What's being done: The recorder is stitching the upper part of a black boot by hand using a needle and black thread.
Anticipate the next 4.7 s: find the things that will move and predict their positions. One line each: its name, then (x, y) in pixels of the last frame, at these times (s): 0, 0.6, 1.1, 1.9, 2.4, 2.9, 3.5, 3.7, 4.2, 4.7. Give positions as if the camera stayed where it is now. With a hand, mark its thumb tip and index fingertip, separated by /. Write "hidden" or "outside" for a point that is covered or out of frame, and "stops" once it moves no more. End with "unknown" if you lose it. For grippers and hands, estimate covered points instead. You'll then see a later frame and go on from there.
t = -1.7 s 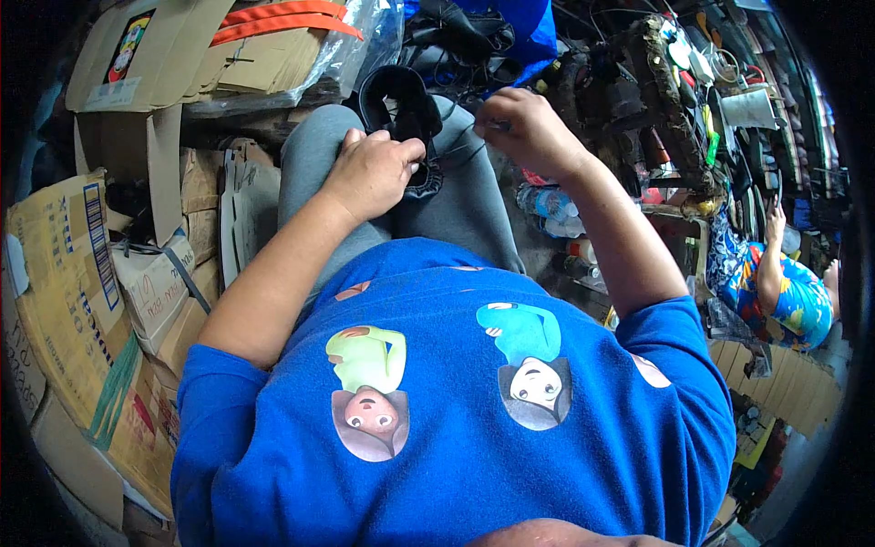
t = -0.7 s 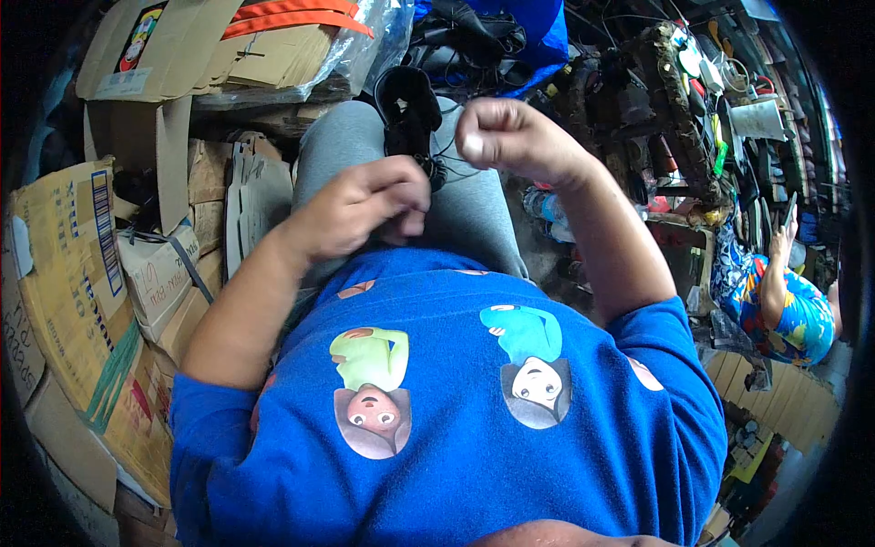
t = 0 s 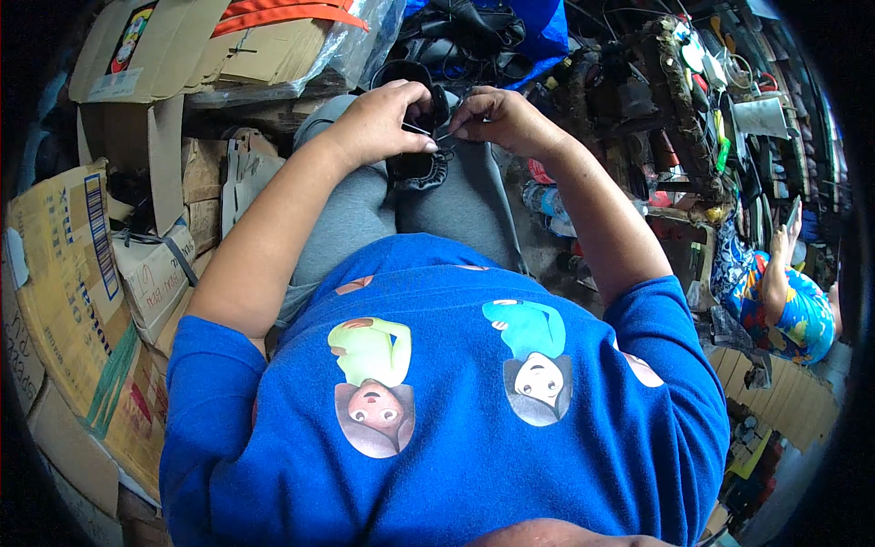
black boot: (417, 134) (421, 122) (416, 125) (404, 127) (404, 127) (404, 127) (411, 129) (411, 132) (414, 132) (410, 115)
black thread: (443, 137) (441, 152) (427, 143) (405, 161) (407, 159) (417, 153) (465, 155) (465, 155) (418, 157) (451, 136)
left hand: (431, 140)/(427, 107) (418, 161)/(433, 148) (412, 153)/(428, 140) (319, 195)/(308, 191) (309, 102)/(309, 153) (235, 140)/(255, 164) (444, 108)/(417, 96) (428, 116)/(430, 108) (426, 131)/(420, 100) (418, 127)/(420, 91)
right hand: (461, 134)/(453, 128) (462, 158)/(448, 149) (460, 156)/(443, 156) (581, 117)/(561, 121) (474, 167)/(496, 163) (507, 156)/(495, 149) (525, 137)/(515, 130) (518, 134)/(506, 129) (432, 145)/(454, 155) (459, 141)/(447, 111)

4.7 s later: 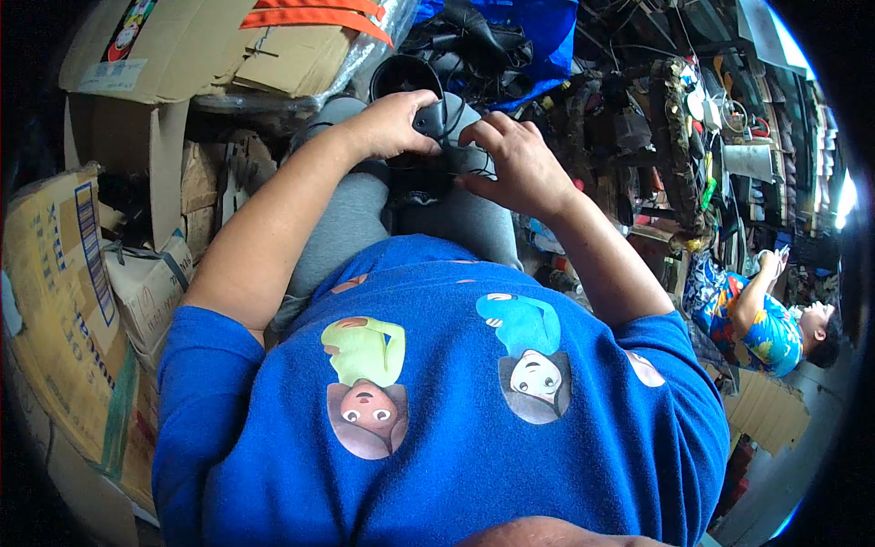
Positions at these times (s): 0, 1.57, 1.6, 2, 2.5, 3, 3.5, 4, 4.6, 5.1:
black boot: (424, 137) (437, 149) (435, 150) (427, 147) stops
black thread: (465, 164) (451, 181) (450, 181) (470, 195) (454, 179) (447, 177) (450, 171) (422, 181) (437, 171) (438, 173)
left hand: (434, 153)/(436, 114) (449, 173)/(441, 116) (451, 173)/(443, 115) (444, 170)/(439, 121) (442, 164)/(447, 147) (441, 169)/(446, 152) (435, 173)/(443, 149) (390, 195)/(406, 183) (404, 180)/(420, 170) (405, 180)/(422, 173)
right hand: (476, 173)/(468, 142) (469, 197)/(477, 189) (461, 199)/(471, 191) (502, 208)/(510, 212) (486, 190)/(471, 177) (482, 192)/(467, 179) (469, 185)/(459, 175) (473, 193)/(459, 179) (476, 176)/(457, 170) (475, 179)/(457, 172)

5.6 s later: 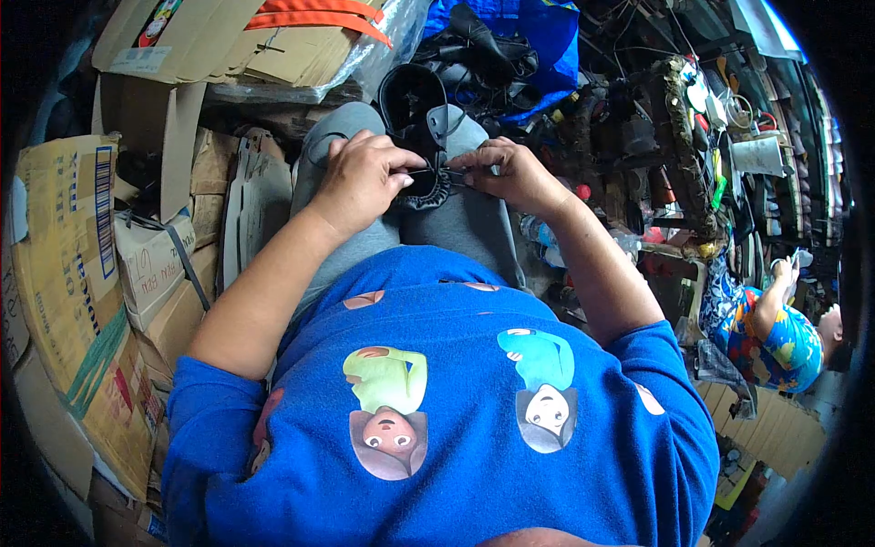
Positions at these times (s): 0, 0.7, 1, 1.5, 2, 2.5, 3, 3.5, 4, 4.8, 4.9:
black thread: (437, 170) (440, 174) (442, 170) (478, 185) (480, 187) (476, 188) (464, 186) (479, 190) (479, 179) (437, 165) (447, 160)
left hand: (410, 182)/(422, 170) (426, 179)/(420, 169) (397, 180)/(394, 174) (451, 177)/(423, 169) (448, 193)/(420, 175) (444, 191)/(420, 171) (446, 193)/(422, 174) (448, 192)/(417, 175) (446, 190)/(421, 176) (397, 175)/(405, 172) (403, 171)/(410, 168)
right hand: (471, 179)/(451, 164) (453, 181)/(457, 171) (469, 173)/(475, 171) (509, 201)/(508, 200) (522, 196)/(510, 180) (500, 199)/(504, 197) (469, 200)/(474, 184) (524, 201)/(517, 205) (519, 163)/(519, 164) (470, 176)/(464, 171) (476, 160)/(474, 155)

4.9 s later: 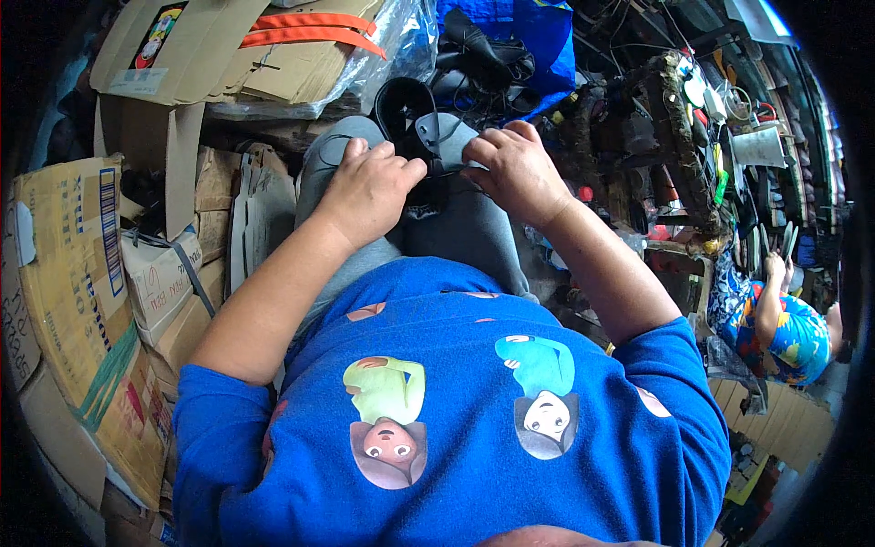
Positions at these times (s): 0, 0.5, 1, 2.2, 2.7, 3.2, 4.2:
black thread: (444, 170) (389, 157) (457, 155) (449, 171) (450, 169) (446, 173) (428, 162)
sewing needle: hidden hidden (467, 133) (453, 170) (455, 166) hidden hidden
left hand: (401, 182)/(408, 179) (352, 205)/(365, 197) (403, 188)/(409, 195) (431, 177)/(430, 164) (435, 176)/(433, 162) (431, 176)/(434, 161) (413, 172)/(424, 160)
right hand: (474, 169)/(471, 164) (481, 177)/(478, 173) (499, 90)/(482, 97) (471, 166)/(462, 162) (472, 162)/(463, 158) (468, 179)/(457, 172) (461, 179)/(454, 180)

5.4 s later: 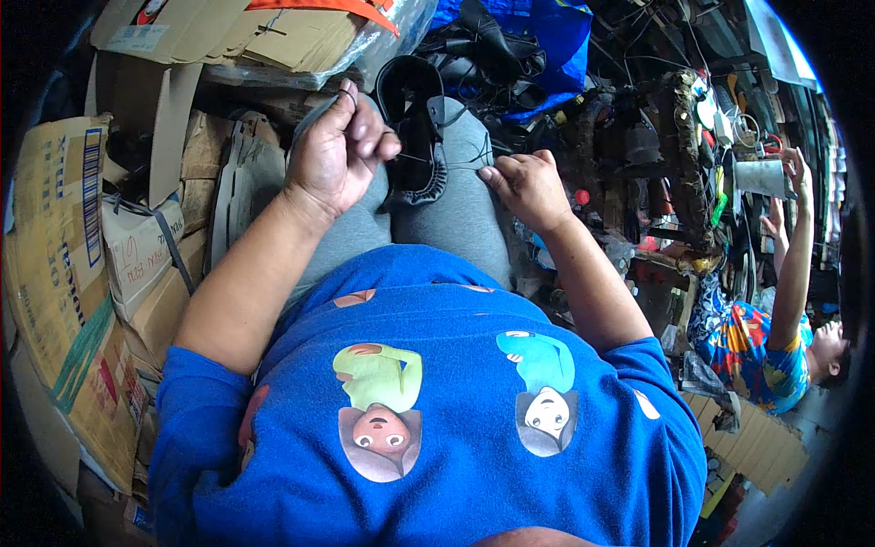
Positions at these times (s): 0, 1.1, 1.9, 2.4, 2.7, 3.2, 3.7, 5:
black thread: (451, 164) (342, 164) (453, 163) (442, 158) (457, 164) (413, 157) (412, 168) (435, 156)
left hand: (340, 84)/(357, 126) (420, 218)/(416, 182) (428, 141)/(427, 98) (431, 152)/(440, 141) (431, 154)/(437, 144) (361, 102)/(385, 92) (380, 184)/(395, 171) (412, 160)/(417, 153)
right hand: (482, 175)/(503, 182) (451, 171)/(470, 164) (476, 171)/(462, 155) (472, 172)/(458, 159) (472, 161)/(458, 151) (464, 173)/(451, 159) (460, 187)/(442, 166) (462, 164)/(444, 155)

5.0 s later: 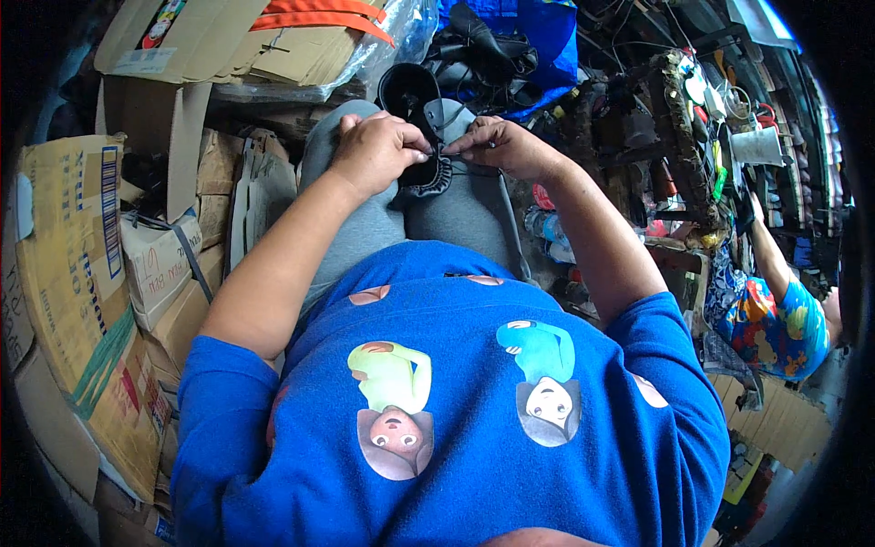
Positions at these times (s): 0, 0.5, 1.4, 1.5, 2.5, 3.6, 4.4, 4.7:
black thread: (439, 156) (434, 154) (445, 164) (444, 163) (439, 159) (420, 161) (438, 161) (434, 163)
left hand: (418, 161)/(421, 154) (407, 167)/(413, 152) (398, 170)/(399, 168) (394, 168)/(396, 167) (404, 163)/(408, 156) (344, 164)/(340, 140) (430, 158)/(438, 148) (424, 165)/(439, 157)
right hand: (466, 161)/(447, 153) (465, 168)/(448, 150) (461, 166)/(461, 158) (463, 166)/(464, 157) (467, 159)/(465, 155) (517, 166)/(510, 153) (464, 165)/(456, 156) (468, 171)/(451, 158)

